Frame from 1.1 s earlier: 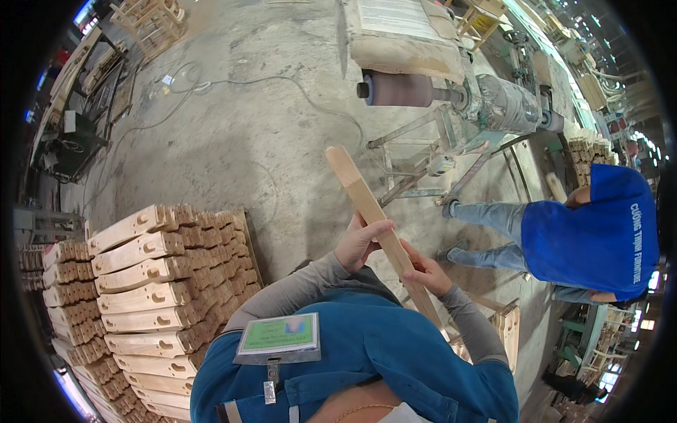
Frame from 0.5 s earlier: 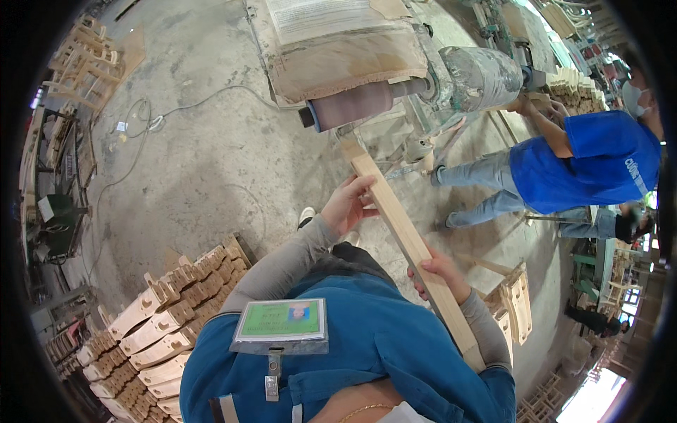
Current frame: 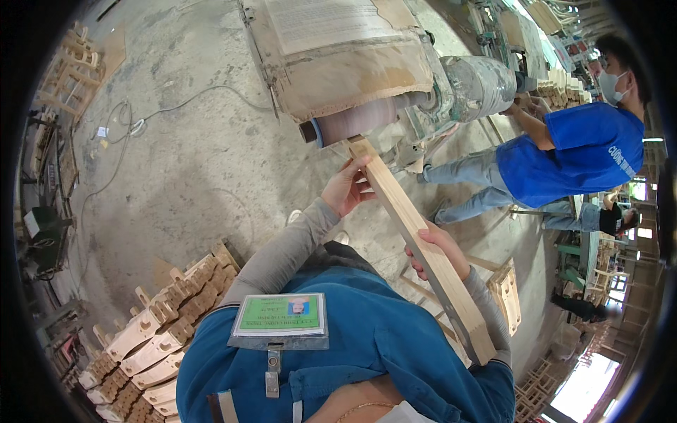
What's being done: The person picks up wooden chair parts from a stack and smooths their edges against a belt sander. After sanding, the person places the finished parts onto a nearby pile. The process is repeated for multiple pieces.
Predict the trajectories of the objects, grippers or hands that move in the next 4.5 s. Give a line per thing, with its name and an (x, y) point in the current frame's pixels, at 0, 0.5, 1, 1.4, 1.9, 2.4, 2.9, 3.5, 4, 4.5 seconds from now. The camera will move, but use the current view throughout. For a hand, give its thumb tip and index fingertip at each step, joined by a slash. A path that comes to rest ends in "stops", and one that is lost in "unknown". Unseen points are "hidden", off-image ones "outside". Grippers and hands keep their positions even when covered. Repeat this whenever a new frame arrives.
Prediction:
long wooden chair part: (419, 241) (416, 237) (414, 238) (415, 237) (419, 255) (412, 253) (405, 242) (413, 254) (407, 233) (407, 241)
left hand: (365, 157)/(372, 158) (358, 153)/(371, 156) (359, 154)/(372, 158) (359, 152)/(372, 155) (379, 174)/(394, 182) (376, 186)/(380, 181) (356, 162)/(365, 165) (377, 187)/(384, 185) (362, 162)/(373, 161) (368, 175)/(377, 176)
right hand: (421, 233)/(410, 213) (415, 226)/(406, 202) (417, 233)/(406, 206) (414, 228)/(404, 204) (433, 289)/(427, 253) (425, 262)/(411, 233) (404, 234)/(395, 208) (422, 268)/(419, 228) (405, 235)/(404, 201) (412, 252)/(410, 216)

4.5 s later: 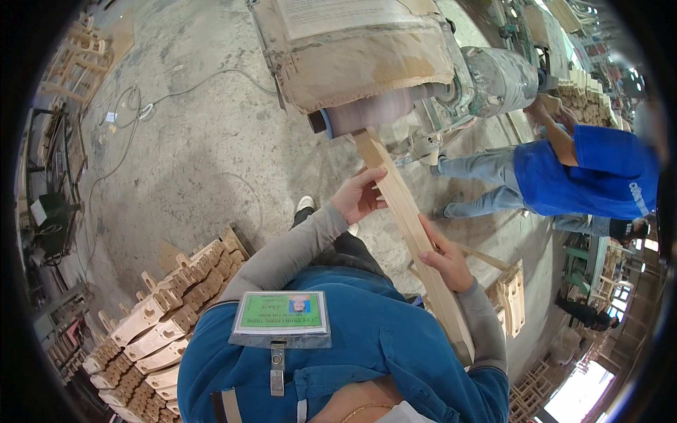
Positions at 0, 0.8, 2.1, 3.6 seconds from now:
long wooden chair part: (418, 241) (411, 242) (440, 260) (418, 246)
left hand: (381, 169)/(390, 170) (378, 157)/(377, 156) (410, 219)/(407, 186) (380, 180)/(385, 183)
right hand: (421, 254)/(422, 215) (421, 231)/(393, 232) (459, 298)/(441, 253) (427, 245)/(408, 220)

